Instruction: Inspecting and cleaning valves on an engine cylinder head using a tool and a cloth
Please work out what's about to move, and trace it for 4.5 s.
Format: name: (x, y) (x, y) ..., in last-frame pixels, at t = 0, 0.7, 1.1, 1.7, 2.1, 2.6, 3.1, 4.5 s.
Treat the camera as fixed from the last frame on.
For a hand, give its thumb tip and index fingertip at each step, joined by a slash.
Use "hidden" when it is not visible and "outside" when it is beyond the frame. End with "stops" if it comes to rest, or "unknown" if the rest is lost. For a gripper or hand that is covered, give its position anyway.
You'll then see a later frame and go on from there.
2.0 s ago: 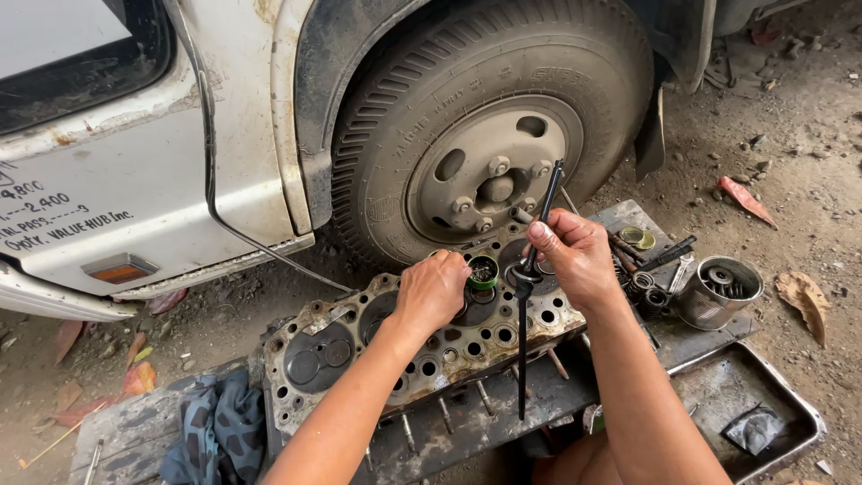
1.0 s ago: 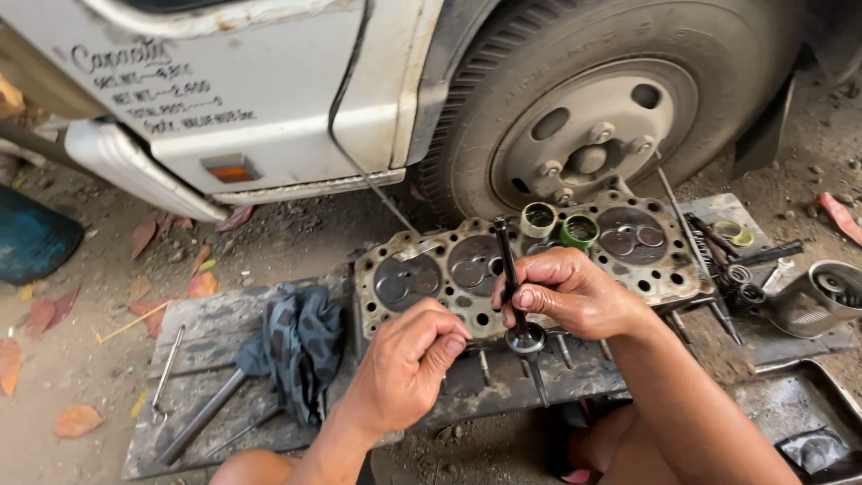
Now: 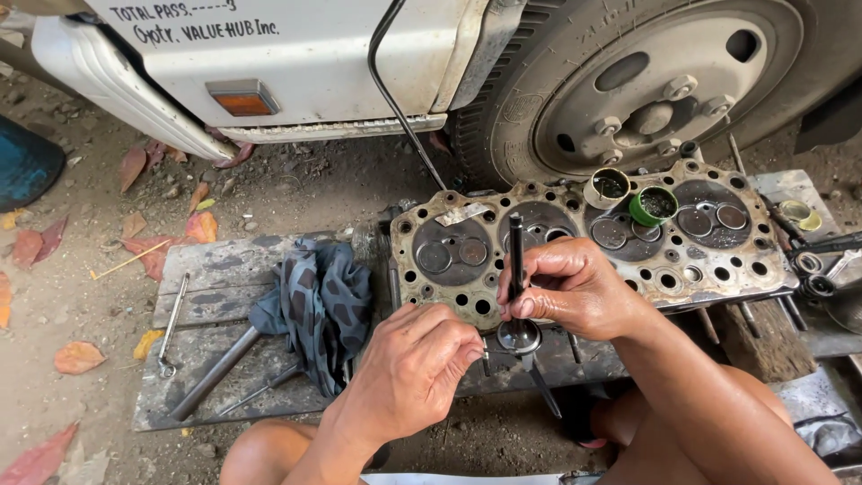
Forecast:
left hand: (480, 349)/(470, 349) (484, 344)/(472, 341) (479, 341)/(470, 338) (476, 339)/(467, 338) (474, 337)/(465, 336) (468, 333)/(457, 335) (477, 335)/(465, 335) (469, 333)/(456, 334)
right hand: (512, 311)/(515, 304) (506, 305)/(518, 300) (509, 304)/(511, 299) (508, 299)/(510, 297) (511, 295)/(508, 295) (509, 291)/(505, 294) (507, 289)/(502, 291) (511, 278)/(498, 284)

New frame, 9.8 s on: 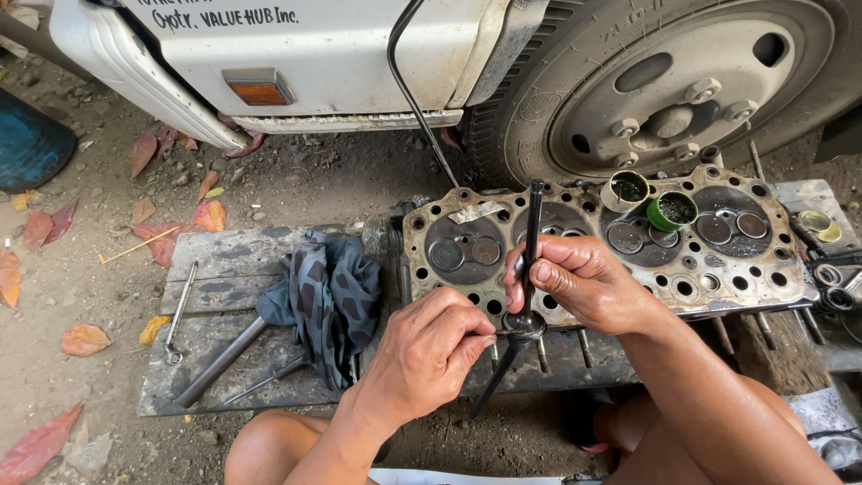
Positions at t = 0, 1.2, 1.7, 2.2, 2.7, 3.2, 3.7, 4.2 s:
left hand: (489, 338)/(481, 333) (489, 339)/(486, 336) (483, 335)/(478, 334) (473, 330)/(467, 330) (481, 332)/(476, 332) (478, 332)/(474, 329) (486, 338)/(483, 332) (504, 343)/(498, 338)
right hand: (536, 270)/(512, 281) (532, 273)/(514, 280) (538, 268)/(514, 279) (540, 271)/(519, 277) (539, 276)/(529, 270) (536, 279)/(528, 273) (529, 299)/(533, 288) (515, 306)/(543, 291)

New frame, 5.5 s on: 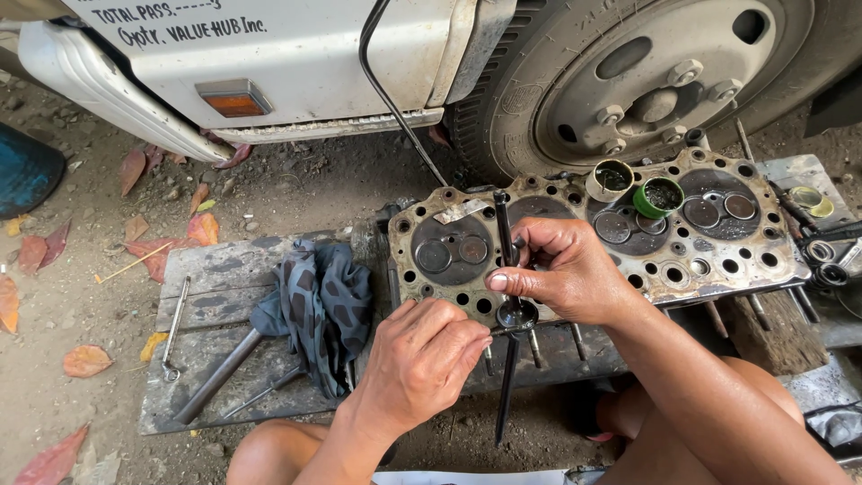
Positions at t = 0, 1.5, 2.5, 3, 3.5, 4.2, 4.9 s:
engine valve on a black suction lapping stick: (517, 314) (756, 259) (775, 242) (767, 241) (764, 241) (755, 242) (757, 243)
left hand: (485, 336)/(478, 335) (616, 183)/(618, 185) (622, 185)/(630, 188) (627, 181)/(632, 189) (613, 188)/(620, 190) (627, 204)/(616, 205) (617, 205)/(615, 207)
right hand: (494, 284)/(510, 270) (761, 202)/(779, 205) (786, 174)/(797, 179) (780, 175)/(791, 179) (776, 176)/(789, 180) (770, 177)/(776, 182) (770, 178)/(779, 183)

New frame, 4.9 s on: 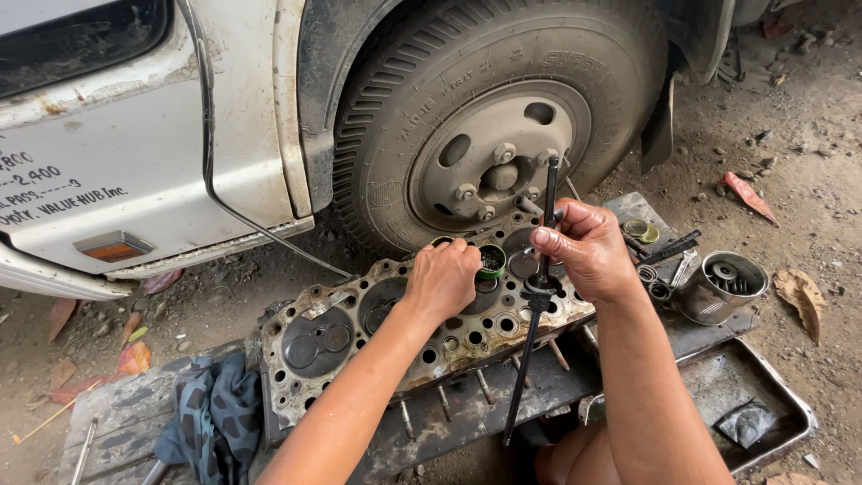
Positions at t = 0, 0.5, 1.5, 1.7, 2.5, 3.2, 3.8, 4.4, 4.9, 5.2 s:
engine valve on a black suction lapping stick: (540, 286) (541, 287) (519, 305) (488, 333) (362, 388) stops
thin small applicator stick: hidden hidden hidden hidden (321, 413) (337, 406) stops
left hand: (467, 265)/(467, 266) (467, 259)/(461, 265) (431, 279)/(432, 295) (406, 327)/(402, 337) (304, 418)/(291, 428) (323, 411)/(308, 423) (321, 412)/(308, 419) stops
right hand: (530, 234)/(544, 235) (531, 235)/(546, 235) (501, 260)/(517, 259) (468, 293)/(480, 285) (340, 363)/(353, 348) (345, 360)/(360, 344) (344, 357)/(359, 343) stops

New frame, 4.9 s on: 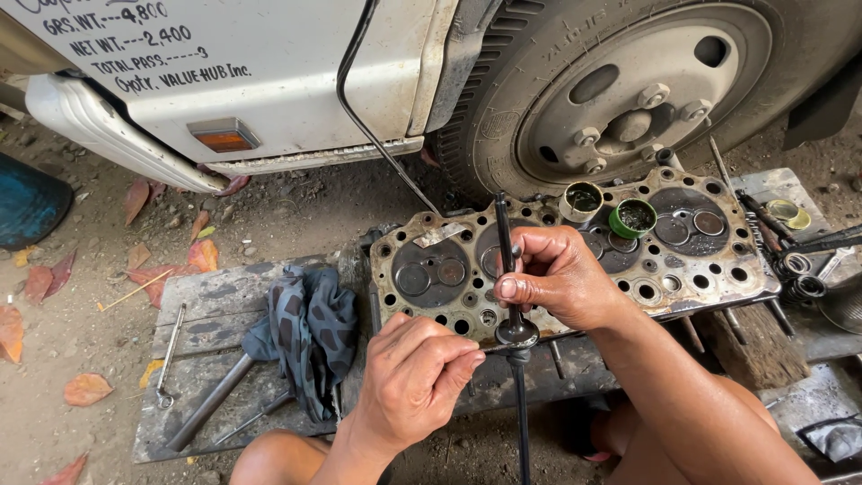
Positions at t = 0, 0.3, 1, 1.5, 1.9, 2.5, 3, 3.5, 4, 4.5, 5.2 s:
right hand: (499, 292)/(511, 282) (499, 290)/(511, 285) (497, 290)/(506, 284) (502, 286)/(509, 282) (503, 283)/(508, 280) (508, 277)/(507, 279) (511, 277)/(506, 277) stops

